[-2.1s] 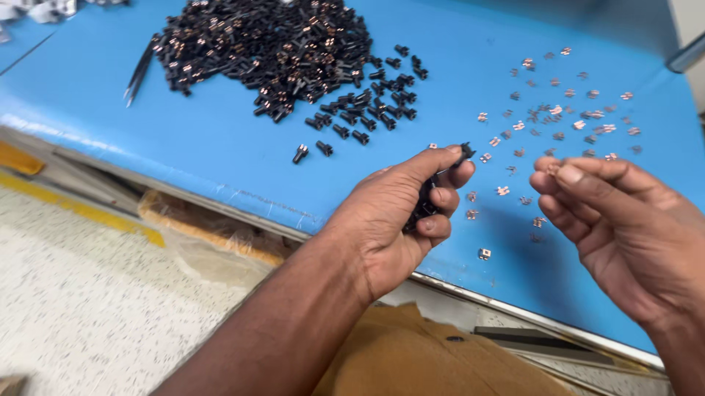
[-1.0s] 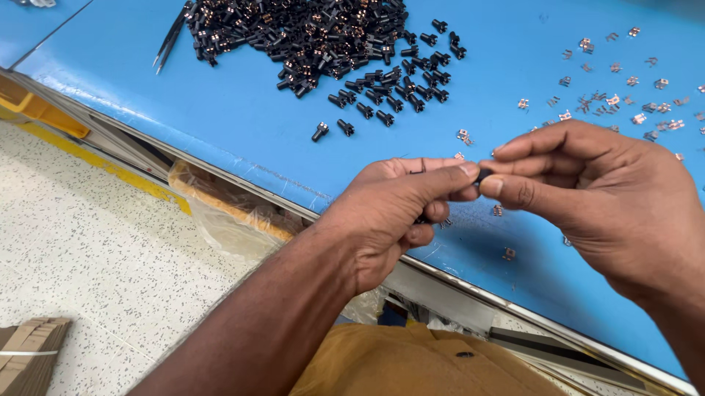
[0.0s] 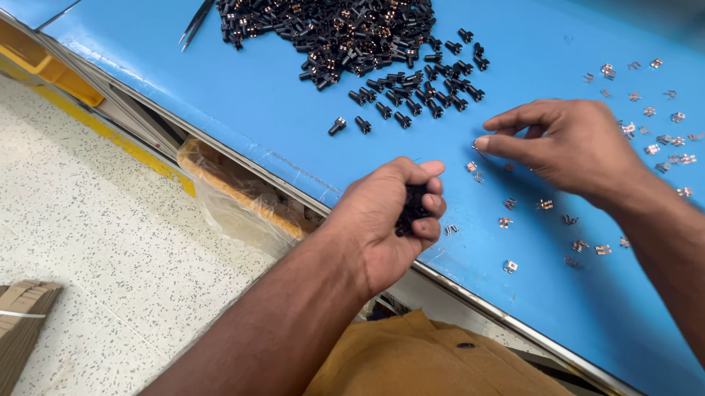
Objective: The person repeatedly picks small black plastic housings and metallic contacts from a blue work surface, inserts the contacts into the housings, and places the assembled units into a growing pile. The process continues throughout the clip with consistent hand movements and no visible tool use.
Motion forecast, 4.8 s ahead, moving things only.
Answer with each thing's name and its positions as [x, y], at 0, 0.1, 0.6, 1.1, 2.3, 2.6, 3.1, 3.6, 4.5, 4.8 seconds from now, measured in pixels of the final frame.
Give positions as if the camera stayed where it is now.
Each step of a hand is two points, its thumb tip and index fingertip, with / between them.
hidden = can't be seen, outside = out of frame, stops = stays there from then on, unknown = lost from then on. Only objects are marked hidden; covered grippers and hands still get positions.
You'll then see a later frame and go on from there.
handful of black plastic housings: [413, 209] [420, 207] [414, 209] [426, 215] [408, 190] [408, 159] [416, 188] [426, 195] [433, 197] [420, 167]
black plastic housing: hidden hidden [425, 183] hidden [502, 100] [487, 87] stops
black plastic housing: hidden hidden hidden hidden hidden [417, 129] [434, 135] [454, 135] [457, 149] [511, 90]
small copper contact: hidden hidden [490, 114] [481, 148] hidden hidden hidden hidden hidden hidden
small copper contact: hidden hidden [480, 146] [480, 146] [480, 146] [480, 146] [480, 145] [464, 131] hidden hidden
left hand: [428, 169]/[439, 169] [441, 165]/[444, 167] [430, 163]/[441, 174] [462, 163]/[467, 158] [431, 153]/[439, 156] [403, 115]/[418, 117] [420, 106]/[428, 129] [439, 112]/[442, 133] [443, 130]/[448, 151] [418, 136]/[435, 130]
right hand: [486, 145]/[494, 129] [476, 147]/[483, 132] [487, 125]/[489, 112] [515, 149]/[509, 142] [510, 108]/[517, 102] [502, 93]/[508, 81] [486, 151]/[481, 136] [475, 143]/[466, 127] [476, 153]/[475, 140] [516, 96]/[527, 91]

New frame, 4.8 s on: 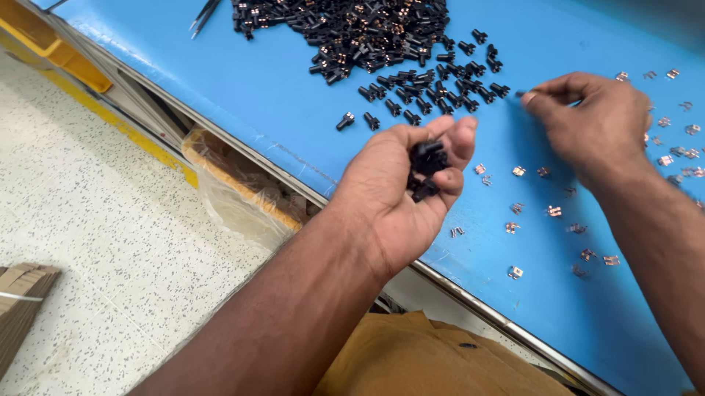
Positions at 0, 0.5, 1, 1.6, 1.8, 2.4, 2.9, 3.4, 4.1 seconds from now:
handful of black plastic housings: [426, 167] [420, 193] [417, 205] [427, 215] [428, 218] [396, 198] [405, 193] [405, 199] [425, 213]
black plastic housing: [522, 95] [510, 82] stops
black plastic housing: hidden [431, 163] [445, 158] [472, 154] [479, 161] [478, 120] [464, 123] stops
black plastic housing: hidden hidden hidden hidden hidden hidden hidden [414, 172] [452, 153]
small copper contact: hidden hidden hidden hidden hidden hidden [553, 126] [537, 107] hidden
left hand: [426, 136]/[444, 130] [432, 149]/[442, 155] [433, 157]/[441, 157] [459, 160]/[461, 155] [463, 166]/[462, 163] [406, 161]/[412, 159] [414, 152]/[425, 158] [417, 151]/[429, 161] [441, 127]/[444, 159]
right hand: [527, 101]/[538, 96] [509, 143]/[512, 135] [473, 172]/[477, 162] [488, 163]/[488, 145] [500, 167]/[505, 132] [478, 127]/[481, 116] [560, 135]/[567, 111] [546, 120]/[549, 111] [465, 159]/[472, 136]

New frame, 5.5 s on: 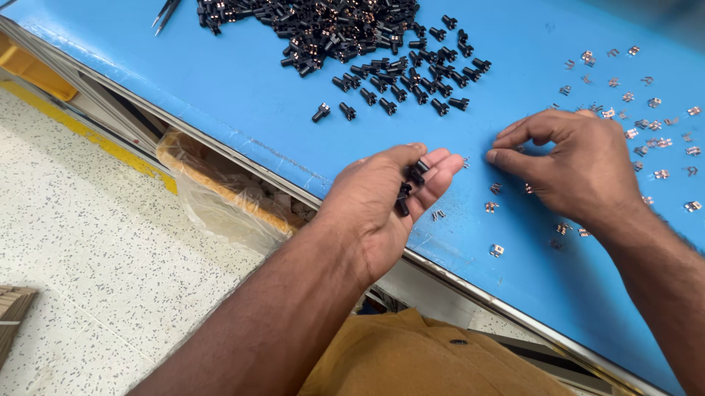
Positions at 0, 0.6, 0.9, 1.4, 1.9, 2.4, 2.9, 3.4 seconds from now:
handful of black plastic housings: [405, 191] [416, 193] [421, 199] [415, 196] [406, 191] [372, 181] [421, 191] [418, 188]
black plastic housing: [420, 168] [445, 146] [467, 148] [466, 147] [448, 134] [415, 116] stops
black plastic housing: hidden hidden hidden hidden hidden [390, 132] [417, 133] [446, 135]
small copper contact: [492, 150] [471, 143] [474, 141] hidden hidden hidden hidden hidden
small copper contact: hidden hidden hidden hidden hidden hidden [532, 130] [501, 109]
left hand: [413, 140]/[424, 148] [444, 153]/[444, 149] [455, 158]/[457, 151] [450, 154]/[455, 152] [431, 158]/[436, 162] [387, 111]/[399, 119] [453, 132]/[458, 136] [429, 123]/[443, 132]
right hand: [494, 154]/[500, 144] [489, 149]/[490, 141] [493, 149]/[493, 135] [483, 160]/[482, 145] [472, 143]/[467, 132] [518, 110]/[528, 98] [538, 145]/[549, 133] [514, 123]/[506, 110]

